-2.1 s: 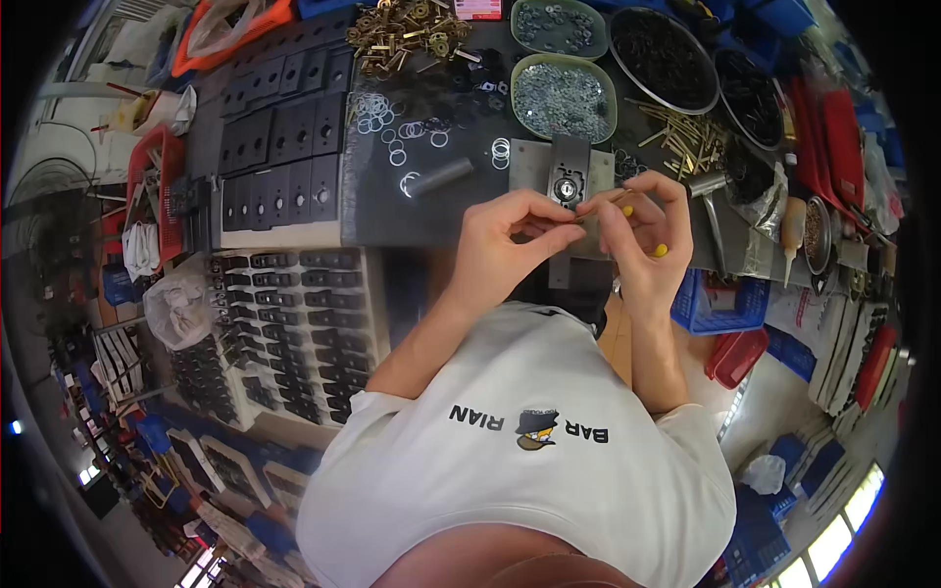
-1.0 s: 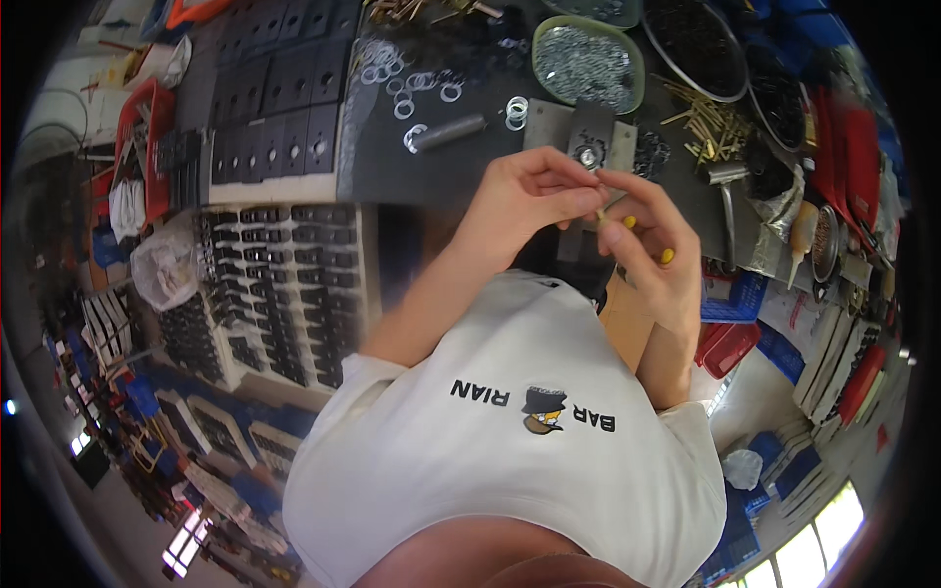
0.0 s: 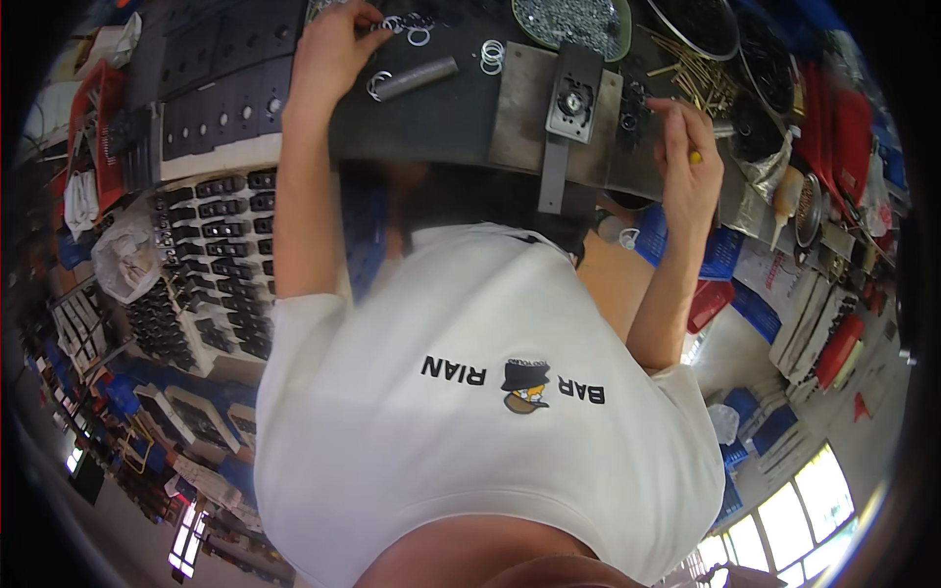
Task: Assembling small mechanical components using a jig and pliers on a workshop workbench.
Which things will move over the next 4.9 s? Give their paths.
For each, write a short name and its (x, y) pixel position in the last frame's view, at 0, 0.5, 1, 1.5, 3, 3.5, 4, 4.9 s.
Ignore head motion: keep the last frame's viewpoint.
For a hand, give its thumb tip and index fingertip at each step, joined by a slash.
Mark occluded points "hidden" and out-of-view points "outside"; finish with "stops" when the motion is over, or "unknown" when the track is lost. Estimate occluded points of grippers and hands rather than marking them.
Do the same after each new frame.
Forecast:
yellow-handled pliers: (692, 156) (697, 164) (691, 157) (645, 126) (634, 131) (625, 135) (647, 135) (640, 81)
left hand: (385, 33)/(372, 17) (389, 29)/(383, 17) outside outside (562, 116)/(565, 89) (576, 125)/(552, 35) (571, 139)/(553, 30) (565, 117)/(548, 39)
right hand: (674, 111)/(656, 103) (681, 119)/(664, 115) (665, 110)/(651, 102) (608, 98)/(606, 87) (600, 122)/(600, 91) (594, 115)/(597, 96) (614, 109)/(617, 90) outside/(636, 19)

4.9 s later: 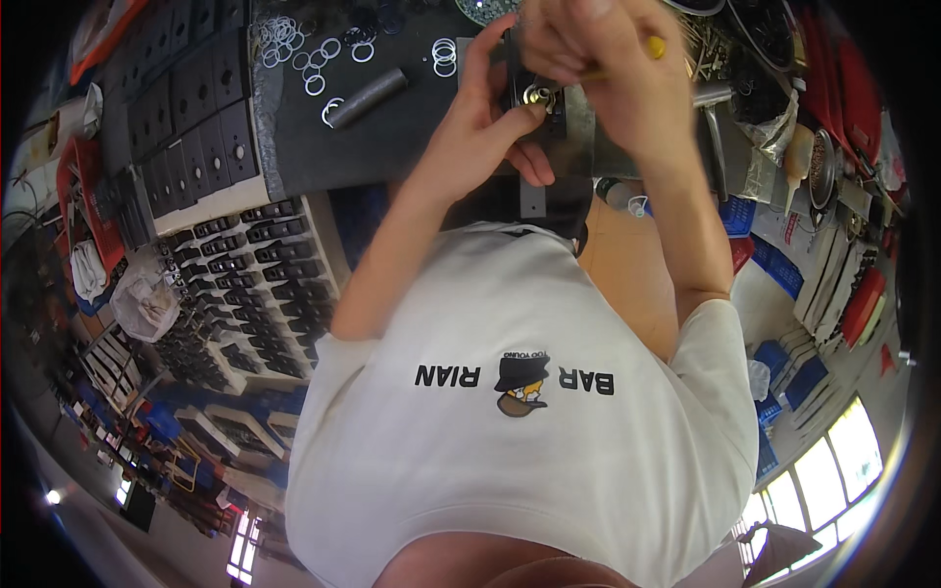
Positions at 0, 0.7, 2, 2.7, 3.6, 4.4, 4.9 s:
yellow-handled pliers: (615, 66) hidden (727, 127) (828, 261) (707, 165) (690, 175) (677, 122)
black door handle with backplate: (535, 106) (543, 99) (548, 121) (548, 121) (548, 121) (531, 109) (542, 152)
steel cylindrical punch: (368, 97) (368, 97) (370, 97) (569, 71) (562, 91) (399, 128) (399, 128)
metal hammer: (713, 121) hidden (717, 109) (752, 229) (661, 131) (709, 143) (718, 153)
brass spindle with round base: (538, 97) (547, 96) (541, 92) hidden hidden (536, 100) (538, 74)
left hand: (537, 114)/(506, 24) (549, 119)/(519, 24) (384, 115)/(369, 86) (567, 98)/(568, 36) (568, 114)/(579, 66) (544, 164)/(498, 40) (555, 137)/(485, 59)
right hand: outside (799, 37)/(723, 69) (721, 127)/(732, 86) (822, 155)/(761, 31) (651, 114)/(624, 35) (667, 138)/(667, 118) (640, 94)/(647, 89)

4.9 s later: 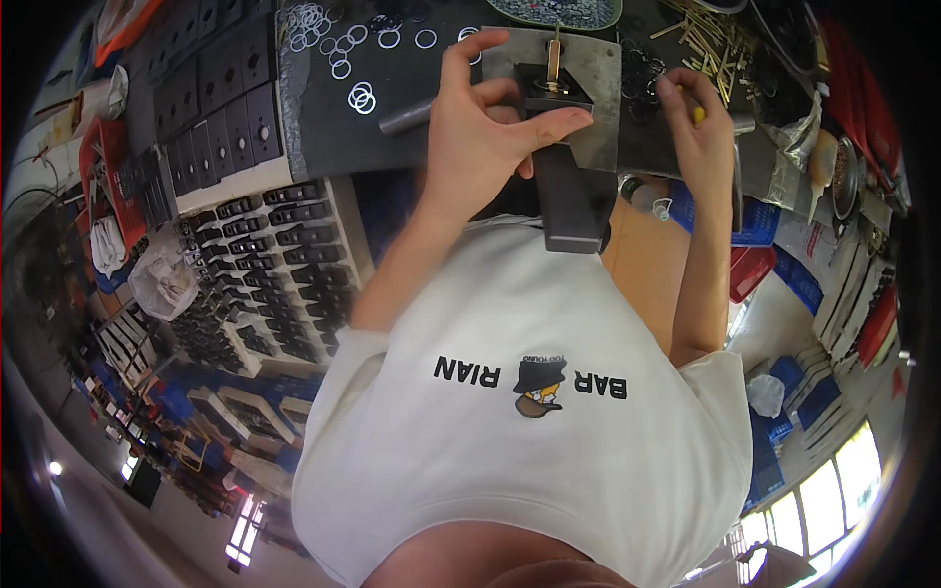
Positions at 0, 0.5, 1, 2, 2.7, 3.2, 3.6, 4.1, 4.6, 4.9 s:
yellow-handled pliers: (697, 113) (718, 98) (708, 155) (777, 116) (738, 140) (699, 163) (742, 181) (727, 170) (714, 143) (785, 116)
black door handle with backplate: (560, 140) (535, 134) (560, 104) stops
brass spindle with round base: (554, 62) (547, 60) (563, 94) stops
left hand: (573, 124)/(502, 48) (568, 118)/(503, 41) (562, 151)/(534, 38) (433, 51)/(426, 45) (431, 34)/(428, 22) (334, 34)/(324, 22) (341, 41)/(331, 26) (441, 57)/(431, 34) (563, 110)/(560, 76) (548, 111)/(553, 76)
right hand: (659, 85)/(667, 81) (681, 74)/(685, 75) (673, 129)/(673, 123) (758, 97)/(767, 105) (798, 111)/(799, 115) (680, 143)/(687, 139) (764, 152)/(756, 137) (777, 191)/(762, 146) (746, 144)/(710, 146) (837, 188)/(789, 131)

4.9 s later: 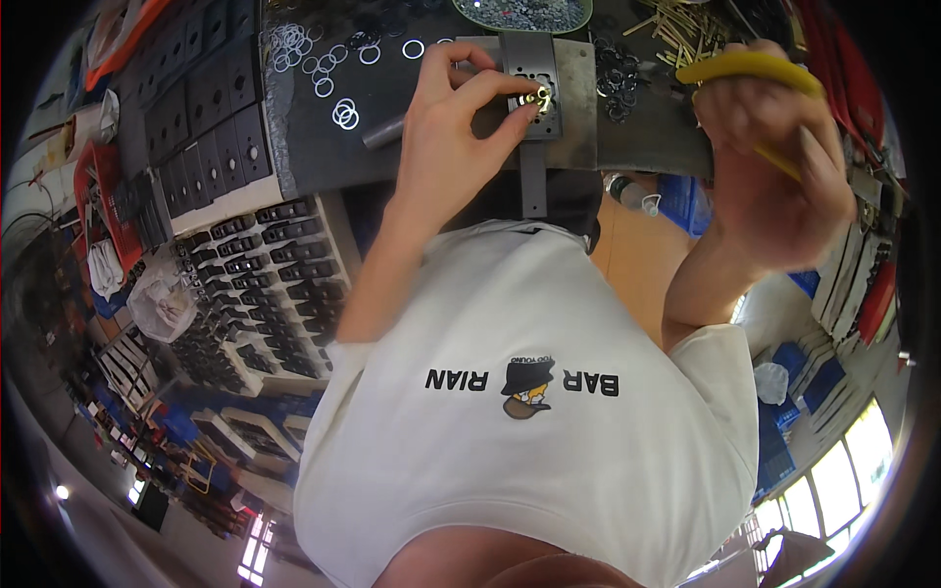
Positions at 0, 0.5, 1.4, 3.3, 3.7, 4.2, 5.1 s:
yellow-handled pliers: (750, 96) (576, 74) (718, 63) (569, 139) (588, 176) (594, 189) (636, 136)
black door handle with backplate: (534, 112) (535, 106) (537, 104) (505, 84) (501, 81) (498, 78) (334, 153)
brass spindle with round base: (538, 98) (536, 99) (540, 99) (443, 106) (408, 94) (413, 104) (299, 195)
left hand: (524, 117)/(526, 82) (537, 119)/(503, 26) (539, 121)/(519, 32) (511, 120)/(508, 56) (450, 44)/(526, 49) (518, 112)/(501, 29) (374, 140)/(353, 99)
right hand: (811, 161)/(755, 110) (653, 108)/(569, 84) (772, 36)/(714, 84) (549, 170)/(540, 113) (555, 168)/(544, 153) (544, 167)/(538, 175) (582, 136)/(579, 110)

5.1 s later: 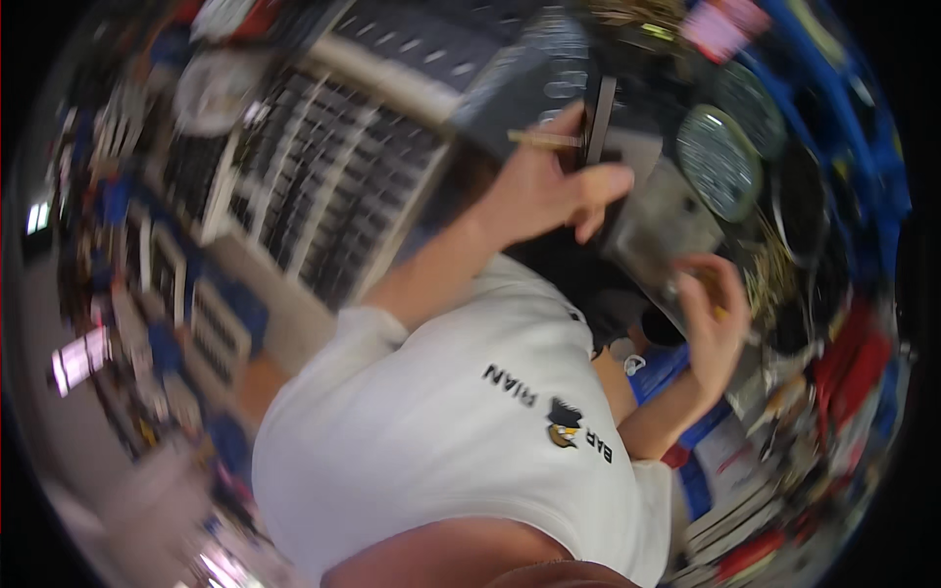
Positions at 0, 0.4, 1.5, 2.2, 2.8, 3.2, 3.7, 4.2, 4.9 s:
yellow-handled pliers: (715, 310) (741, 321) (806, 311) (761, 307) (704, 303) (670, 278) (725, 251) (722, 263) (717, 279)
black door handle with backplate: (600, 150) (248, 169) hidden hidden hidden hidden hidden hidden hidden
black lever handle: hidden hidden (200, 201) (673, 253) (667, 255) (657, 243) (667, 258) stops
small black bushing: hidden hidden hidden hidden (681, 267) (653, 230) (656, 240) stops
left hand: (623, 171)/(618, 131) (265, 167)/(264, 178) (223, 189)/(219, 210) (647, 262)/(670, 223) (641, 251)/(665, 226) (640, 250)/(660, 225) (629, 92)/(632, 76) (637, 142)/(648, 131) (653, 254)/(676, 228)
right hand: (688, 284)/(696, 268) (790, 304)/(767, 284) (804, 277)/(805, 270) (826, 289)/(831, 288) (677, 277)/(688, 262) (659, 245)/(670, 237) (707, 228)/(713, 214) (750, 112)/(748, 117) (698, 252)/(705, 248)

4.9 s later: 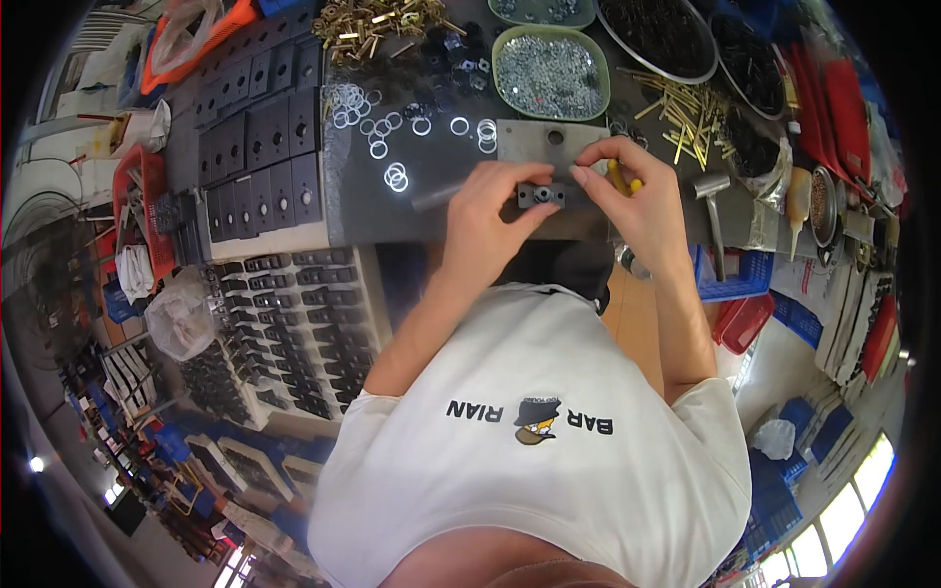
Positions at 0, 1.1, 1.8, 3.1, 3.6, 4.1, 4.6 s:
yellow-handled pliers: (620, 178) (584, 205) hidden hidden (599, 85) (605, 213) (595, 218)
small silver slotted insert: (578, 171) (546, 193) stops
left hand: (549, 208)/(546, 172) (541, 211)/(541, 168) (539, 217)/(546, 176) (522, 83)/(518, 76) (524, 103)/(525, 91) (517, 196)/(516, 182) (530, 198)/(533, 185)
right hand: (581, 174)/(586, 162) (551, 202)/(555, 182) (470, 42)/(469, 6) (582, 99)/(588, 96) (579, 88)/(579, 81) (564, 196)/(563, 192) (570, 195)/(573, 193)

